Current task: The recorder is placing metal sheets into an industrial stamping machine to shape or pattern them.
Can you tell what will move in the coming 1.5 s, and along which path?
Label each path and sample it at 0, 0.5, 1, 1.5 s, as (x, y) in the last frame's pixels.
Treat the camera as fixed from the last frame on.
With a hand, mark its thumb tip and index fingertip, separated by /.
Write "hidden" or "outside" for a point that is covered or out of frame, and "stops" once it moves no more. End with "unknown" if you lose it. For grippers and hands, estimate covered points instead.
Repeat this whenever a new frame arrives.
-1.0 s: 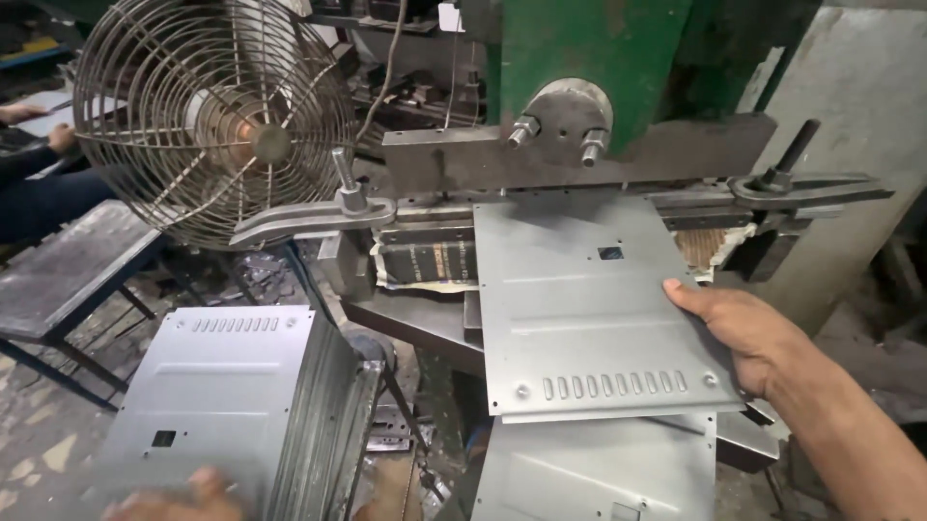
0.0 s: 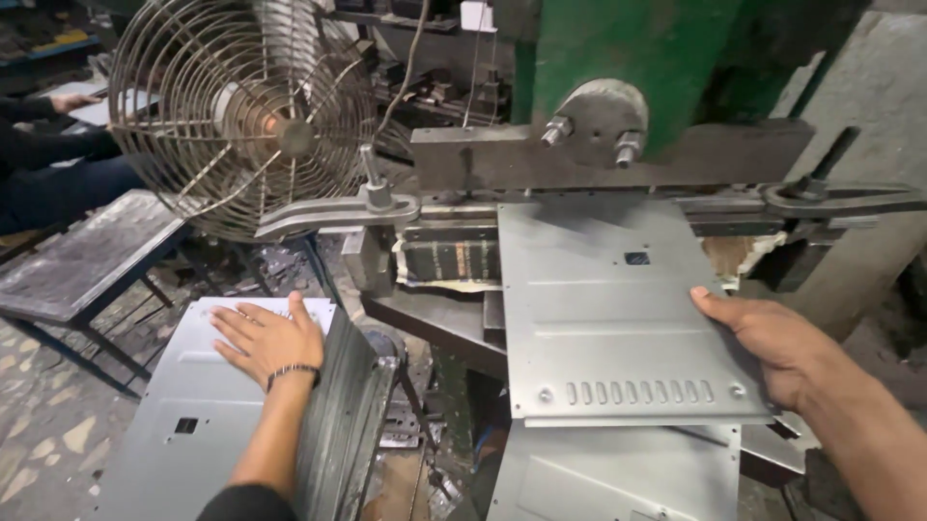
vented gray metal sheet: (620, 307) (619, 304) (617, 306) (610, 327)
left hand: (301, 298)/(237, 309) (532, 295)/(543, 299) (531, 291)/(544, 295) (520, 330)/(515, 314)
right hand: (694, 295)/(672, 320) (701, 291)/(680, 316) (701, 291)/(679, 317) (693, 341)/(686, 344)

